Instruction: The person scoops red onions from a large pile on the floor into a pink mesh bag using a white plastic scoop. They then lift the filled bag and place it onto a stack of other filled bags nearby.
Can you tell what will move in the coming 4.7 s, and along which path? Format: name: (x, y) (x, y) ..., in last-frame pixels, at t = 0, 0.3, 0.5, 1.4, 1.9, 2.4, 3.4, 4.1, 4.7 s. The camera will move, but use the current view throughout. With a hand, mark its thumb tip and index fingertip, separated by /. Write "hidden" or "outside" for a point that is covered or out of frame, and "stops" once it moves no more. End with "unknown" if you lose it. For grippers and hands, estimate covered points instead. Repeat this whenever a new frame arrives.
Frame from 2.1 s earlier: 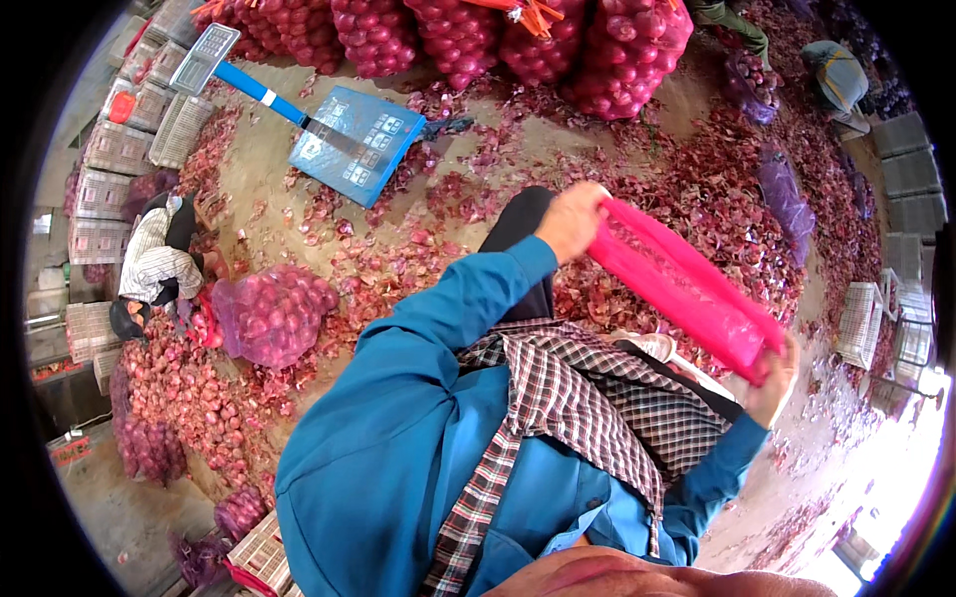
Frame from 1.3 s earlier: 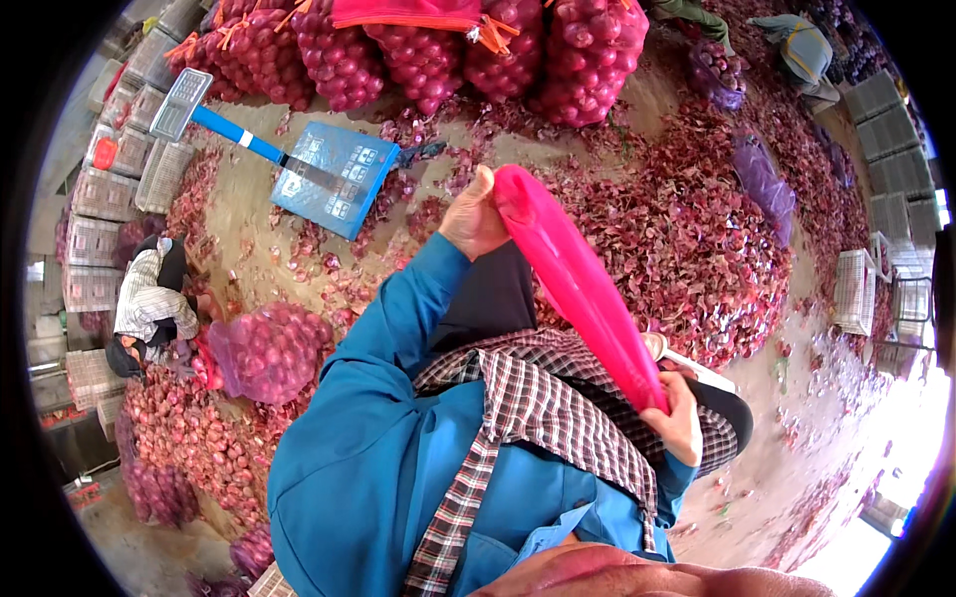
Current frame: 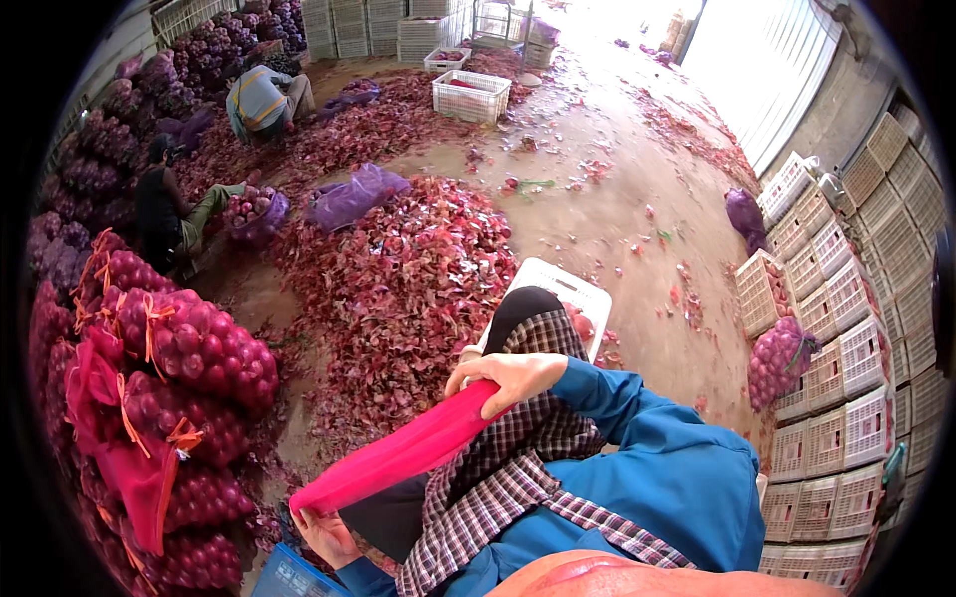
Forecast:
rolled pink mesh bag: (396, 452) (400, 418) (425, 404) (415, 425) (388, 437) (395, 445) (383, 446) (392, 430) (402, 438)
left hand: (299, 507)/(294, 494) (305, 498)/(304, 482) (362, 493)/(369, 483) (324, 502)/(339, 493) (297, 507)/(297, 491) (290, 511)/(286, 499) (301, 509)/(295, 497) (318, 502)/(306, 491) (318, 530)/(314, 500)
right hand: (482, 409)/(459, 395) (472, 328)/(466, 321) (494, 300)/(483, 291) (483, 308)/(461, 306) (462, 350)/(455, 340) (461, 389)/(456, 393) (458, 369)/(444, 359) (461, 360)/(443, 342) (465, 350)/(462, 360)

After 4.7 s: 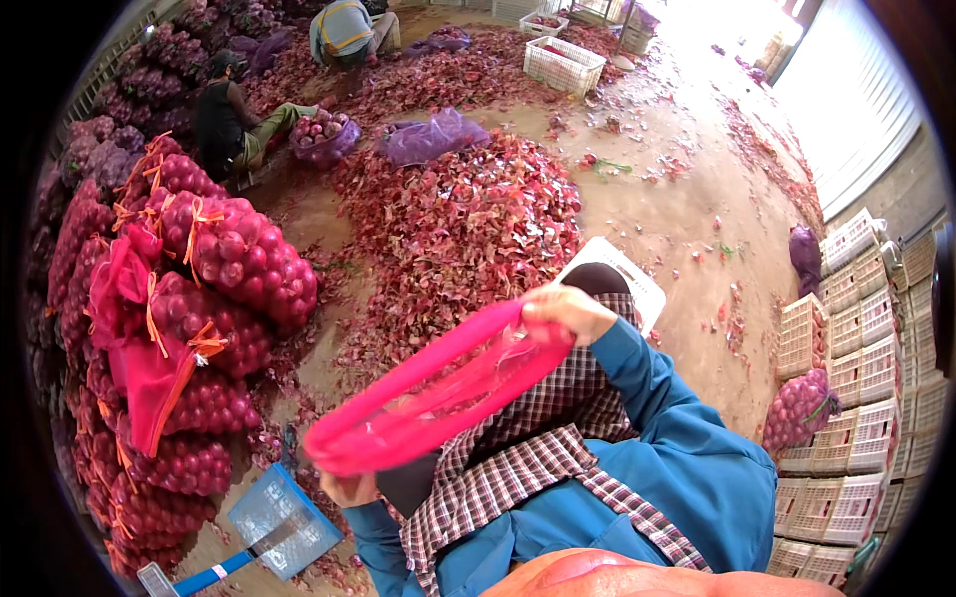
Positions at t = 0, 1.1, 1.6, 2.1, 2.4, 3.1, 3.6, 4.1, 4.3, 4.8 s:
rolled pink mesh bag: (439, 388) (418, 387) (463, 352) (449, 343) (428, 362) (425, 356) (414, 387) (428, 330) (409, 352) (439, 348)
left hand: (326, 464)/(330, 432) (309, 445)/(311, 420) (371, 437)/(385, 419) (380, 426)/(371, 405) (320, 422)/(328, 407) (302, 427)/(318, 399) (301, 415)/(307, 402) (318, 393)/(308, 380) (304, 402)/(297, 389) (334, 430)/(352, 409)
right hand: (526, 312)/(520, 321) (506, 344)/(503, 324) (526, 260)/(516, 250) (531, 248)/(528, 242) (513, 283)/(507, 271) (499, 281)/(499, 283) (492, 333)/(496, 337) (523, 260)/(511, 241) (509, 267)/(501, 257) (515, 247)/(505, 242)

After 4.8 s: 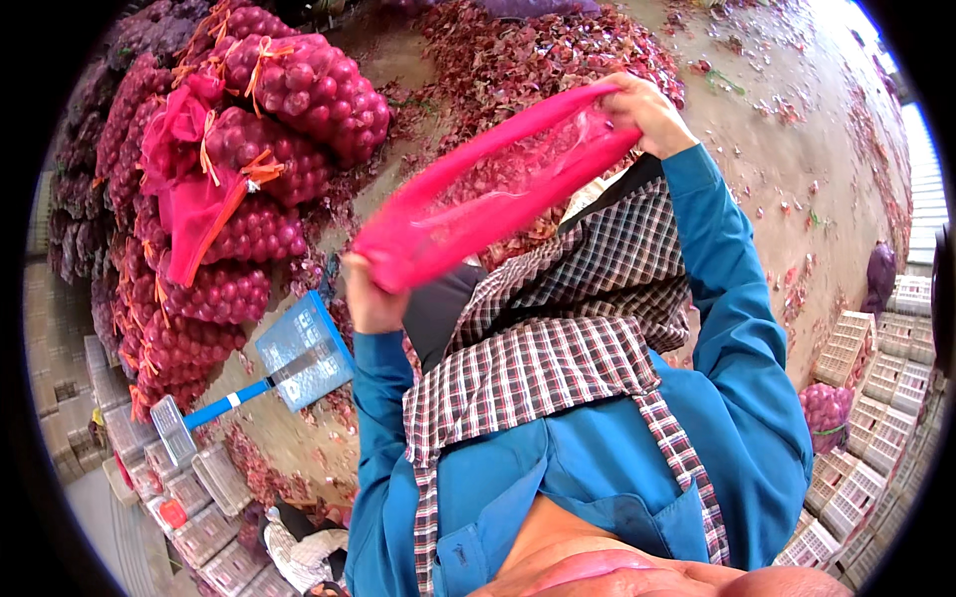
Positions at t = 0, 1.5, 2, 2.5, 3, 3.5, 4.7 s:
rolled pink mesh bag: (493, 182) (304, 79) hidden hidden hidden hidden hidden
left hand: (358, 250)/(385, 231) (396, 180)/(404, 178) (377, 167)/(384, 164) (371, 166)/(378, 163) (363, 167)/(368, 166) (371, 169)/(374, 168) (350, 179)/(360, 170)
right hand: (603, 102)/(592, 95) (271, 104)/(257, 93) (227, 168)/(220, 167) (247, 180)/(244, 181) (242, 191)/(238, 193) (246, 192)/(242, 191) (256, 185)/(263, 183)

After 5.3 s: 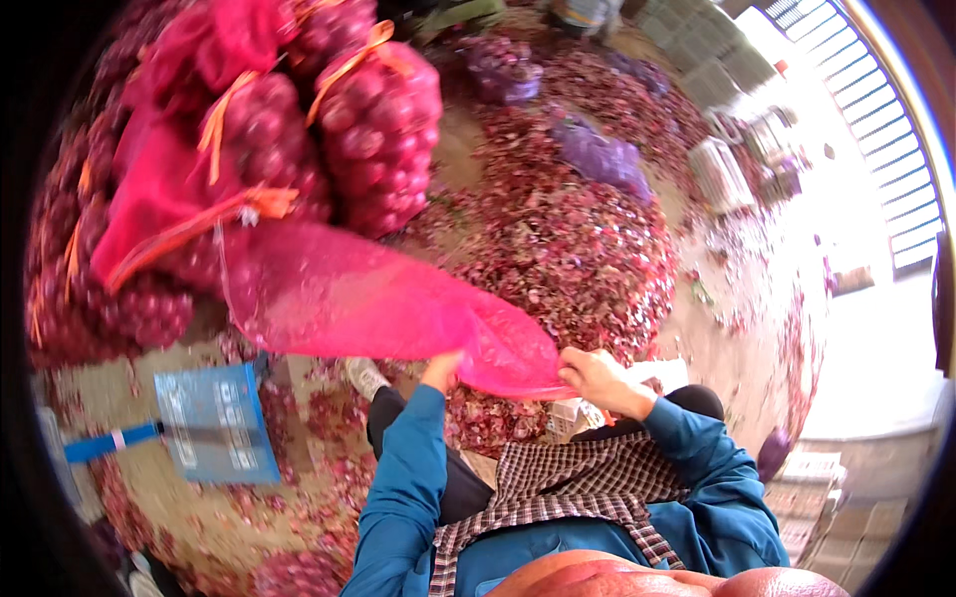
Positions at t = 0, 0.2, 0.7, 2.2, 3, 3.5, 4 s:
pink mesh bag with orange drawstring: (381, 306) (523, 384) (635, 454) (738, 530) (740, 510) (725, 536) (750, 526)
left hand: (461, 352)/(463, 345) (498, 408)/(502, 399) (557, 430)/(558, 422) (583, 436)/(580, 436) (581, 475)/(578, 472) (591, 470)/(592, 457) (535, 489)/(529, 484)
right hand: (561, 372)/(564, 365) (578, 404)/(578, 391) (571, 449)/(561, 434) (617, 477)/(634, 453) (660, 411)/(663, 406) (609, 464)/(613, 458) (698, 387)/(698, 382)

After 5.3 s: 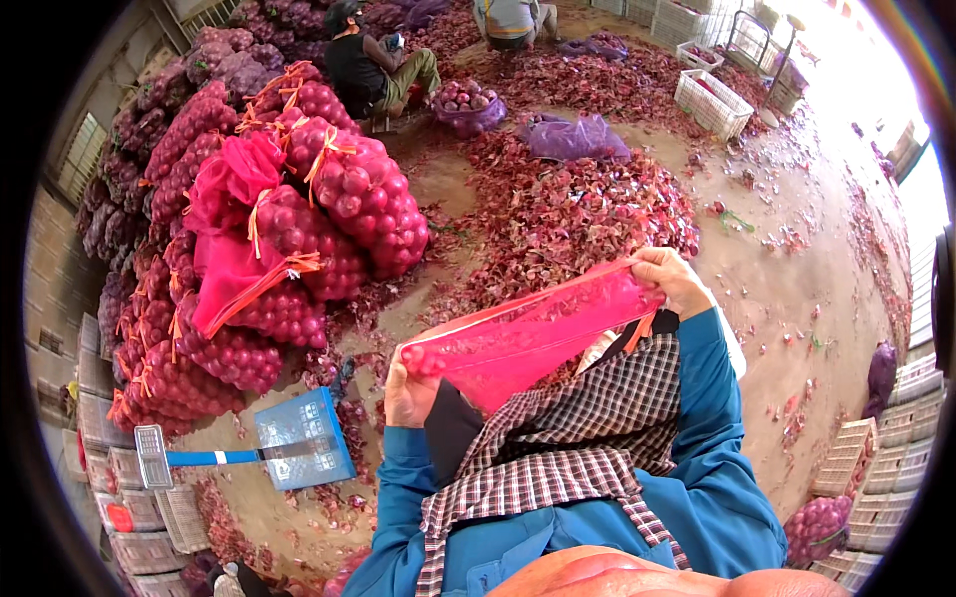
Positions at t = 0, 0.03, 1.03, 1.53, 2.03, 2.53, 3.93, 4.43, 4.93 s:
left hand: (397, 358)/(404, 355) (405, 356)/(408, 354) (408, 371)/(431, 375) (396, 355)/(394, 350) (414, 350)/(415, 344) (390, 369)/(413, 360) (393, 347)/(388, 339) (423, 353)/(427, 348) (403, 350)/(395, 345)
right hand: (638, 263)/(630, 263) (638, 265)/(630, 266) (655, 235)/(646, 232) (622, 275)/(619, 259) (630, 252)/(627, 249) (649, 236)/(648, 232) (616, 288)/(606, 268) (628, 247)/(625, 246) (621, 277)/(615, 264)

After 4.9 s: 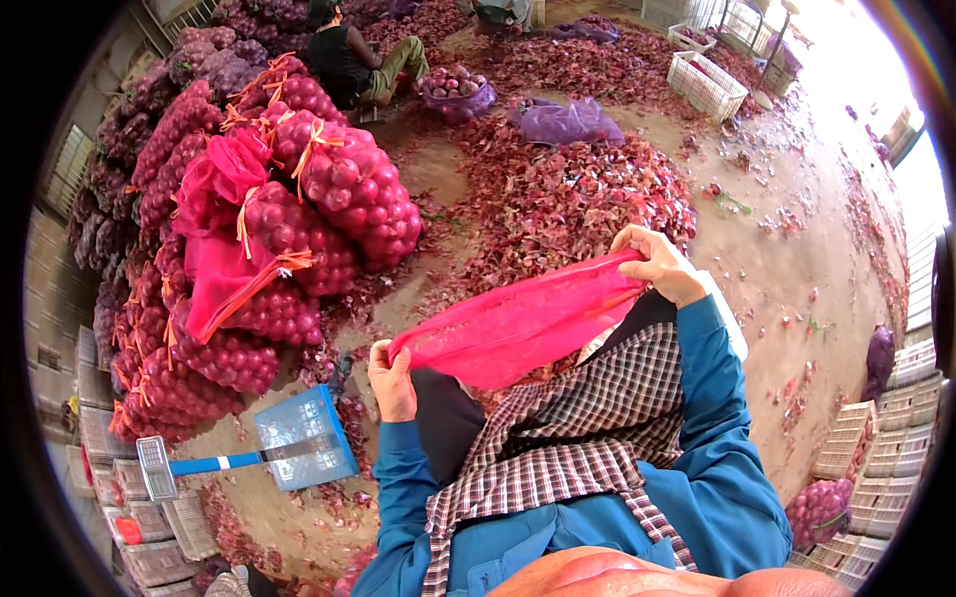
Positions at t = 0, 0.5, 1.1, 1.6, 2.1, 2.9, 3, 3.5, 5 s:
pink mesh bag with orange drawstring: (515, 321) (504, 321) (521, 318) (509, 317) (528, 311) (552, 306) (553, 312) (506, 317) (532, 305)
left hand: (401, 349)/(393, 344) (387, 344)/(384, 334) (376, 355)/(394, 354) (392, 340)/(386, 330) (382, 358)/(405, 356) (440, 353)/(448, 347) (430, 359)/(449, 359) (379, 345)/(377, 334) (420, 347)/(413, 338)
right hand: (624, 266)/(618, 252) (616, 259)/(615, 251) (633, 241)/(620, 237) (621, 255)/(616, 245) (644, 227)/(638, 223) (647, 219)/(640, 206) (649, 223)/(642, 214) (612, 264)/(606, 250) (632, 237)/(625, 228)

